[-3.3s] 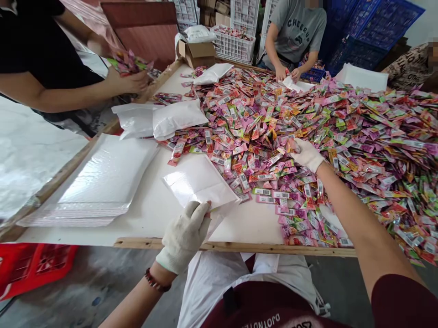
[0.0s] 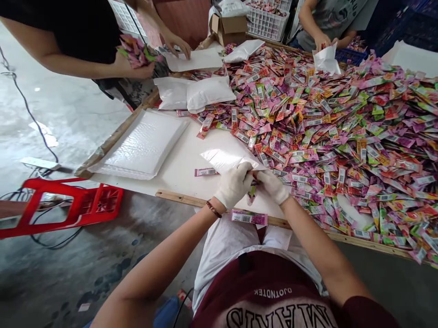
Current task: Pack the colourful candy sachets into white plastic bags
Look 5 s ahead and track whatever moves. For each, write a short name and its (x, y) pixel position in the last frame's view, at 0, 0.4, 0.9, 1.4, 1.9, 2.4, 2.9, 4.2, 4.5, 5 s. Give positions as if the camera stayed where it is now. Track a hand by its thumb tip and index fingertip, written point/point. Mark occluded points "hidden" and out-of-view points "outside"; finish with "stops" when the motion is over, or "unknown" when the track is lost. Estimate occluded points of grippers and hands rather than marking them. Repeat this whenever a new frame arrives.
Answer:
white padded plastic bag: (229, 161) (233, 159) (233, 167) (259, 159) (276, 186) (261, 192) (255, 195) (256, 202) stops
handful of colourful candy sachets: hidden (258, 184) (261, 171) (264, 152) (269, 174) hidden hidden hidden hidden hidden
thin white peel-off strip: hidden hidden hidden hidden hidden hidden hidden (255, 240) (296, 250) (391, 278)
left hand: (251, 176)/(254, 175) (251, 184)/(253, 180) (259, 184)/(262, 185) (250, 138)/(246, 148) (262, 159)/(259, 163) (265, 241)/(264, 243) (251, 243)/(248, 256) (233, 233)/(233, 243) (229, 235)/(225, 249) (230, 240)/(242, 238)

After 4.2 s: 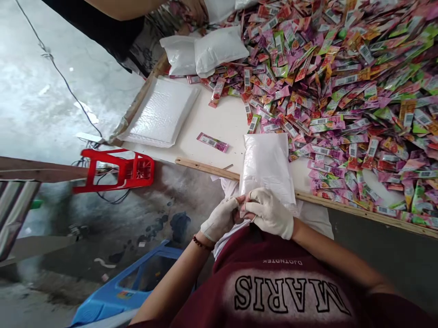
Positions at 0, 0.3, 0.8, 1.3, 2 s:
white padded plastic bag: (267, 170) (267, 175) (267, 172) (266, 163) (281, 67)
thin white peel-off strip: (264, 202) (307, 218) (413, 252) hidden hidden
left hand: (244, 198)/(244, 207) (241, 200)/(237, 212) (242, 204)/(253, 203) (242, 178)/(236, 188) (243, 150)/(242, 143)
right hand: (244, 215)/(242, 213) (319, 231)/(313, 231) (294, 203)/(281, 201) (287, 180)/(293, 190) (296, 84)/(288, 82)

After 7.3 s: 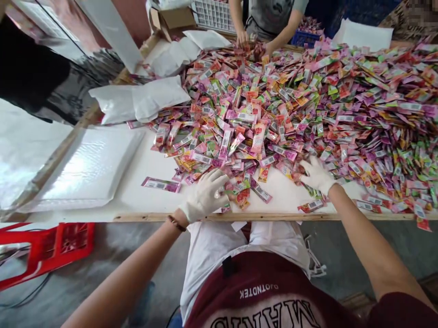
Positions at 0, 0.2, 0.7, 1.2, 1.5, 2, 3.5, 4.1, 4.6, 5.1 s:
bunch of colourful candy sachets: (298, 171) (285, 175) (269, 175) (262, 185) (242, 191) (228, 145) (227, 152) (232, 150) (212, 155) (215, 172)
handful of green and pink candy sachets: (236, 190) (237, 193) (231, 192) (217, 188) (223, 188) (218, 177) (162, 184) (182, 187) (189, 152) (204, 157)
left hand: (230, 194)/(230, 178) (232, 188)/(232, 184) (221, 198)/(229, 188) (212, 192)/(218, 186) (226, 194)/(216, 190) (213, 182)/(216, 172) (163, 190)/(167, 181) (185, 192)/(185, 189) (187, 160)/(187, 156) (202, 165)/(202, 159)
right hand: (297, 174)/(298, 161) (280, 176)/(276, 174) (274, 187)/(266, 180) (264, 187)/(256, 187) (253, 191)/(240, 188) (222, 152)/(230, 142) (219, 158)/(221, 156) (227, 154)/(230, 154) (216, 158)/(212, 159) (219, 178)/(218, 170)

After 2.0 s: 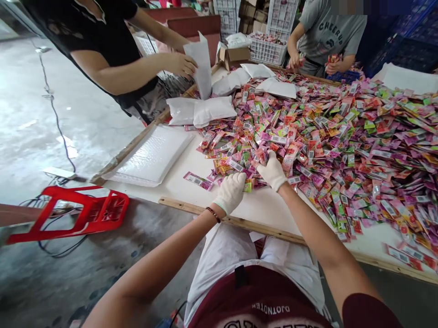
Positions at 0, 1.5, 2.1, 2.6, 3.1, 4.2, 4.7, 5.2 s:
bunch of colourful candy sachets: (261, 159) (259, 164) (264, 164) (245, 164) (244, 180) (260, 185) (270, 186) (262, 190)
handful of green and pink candy sachets: (247, 185) (203, 180) (217, 187) (228, 159) (238, 165) (232, 188) (235, 181) hidden
left hand: (242, 189)/(245, 181) (202, 185)/(206, 179) (219, 192)/(219, 189) (225, 165)/(225, 162) (236, 172)/(235, 167) (227, 186)/(234, 181) (246, 190)/(244, 180) unknown
right hand: (256, 164)/(263, 156) (251, 168)/(253, 167) (259, 166)/(262, 167) (248, 168)/(245, 168) (247, 187)/(247, 179) (261, 193)/(261, 188) (260, 191)/(262, 189) (259, 193)/(255, 191)

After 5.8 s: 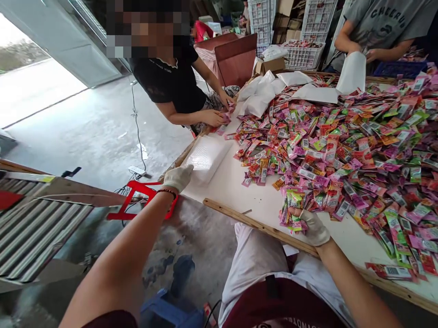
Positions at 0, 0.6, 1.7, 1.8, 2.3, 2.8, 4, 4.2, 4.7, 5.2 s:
white padded plastic bag: (205, 157) (267, 187) (268, 175) (265, 174) (286, 174) (299, 176) (292, 217) (292, 224) (286, 229) (290, 226)
bunch of colourful candy sachets: (294, 210) (297, 210) (295, 209) (297, 210) (316, 170) (313, 149) hidden hidden hidden hidden
left hand: (192, 173)/(193, 172) (291, 199)/(293, 205) (296, 201)/(299, 202) (295, 192)/(296, 199) (295, 158)/(288, 164) (284, 146)/(284, 151) (289, 271)/(278, 278) (283, 275)/(271, 283) (278, 253)/(271, 265) (268, 257)/(263, 268)
right hand: (292, 211)/(291, 201) (301, 223)/(298, 205) (292, 206)/(290, 204) (301, 202)/(295, 197) (321, 167)/(326, 175) (335, 154)/(351, 162) (285, 253)/(286, 243) (310, 319)/(297, 285) (266, 210)/(266, 192) (275, 287)/(278, 292)

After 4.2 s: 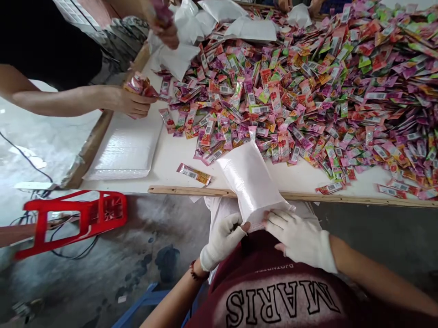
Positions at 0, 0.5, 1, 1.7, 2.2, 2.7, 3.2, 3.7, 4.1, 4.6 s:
white padded plastic bag: (252, 182) (249, 189) (251, 185) (244, 184) (236, 178) outside (208, 14) stops
few green and pink candy sachets: hidden hidden hidden hidden hidden hidden (257, 165) (271, 173) (272, 143) (263, 161)
few red and pink candy sachets: hidden hidden hidden hidden hidden hidden (291, 160) (290, 156) (306, 148) (315, 152)
left hand: (248, 227)/(240, 238) (242, 211)/(237, 224) (233, 219)/(231, 229) (226, 224)/(235, 220) (228, 204)/(220, 210) (250, 180)/(249, 182) (252, 172)/(253, 169) (266, 179)/(266, 169) (272, 152)/(269, 139) (258, 166)/(262, 159)
right hand: (276, 247)/(263, 229) (224, 177)/(220, 160) (242, 240)/(246, 242) (276, 203)/(266, 202) (258, 187)/(261, 181) (279, 67)/(272, 34) (292, 160)/(291, 162) (287, 160)/(291, 157) (303, 155)/(305, 143) (311, 155)/(308, 152)

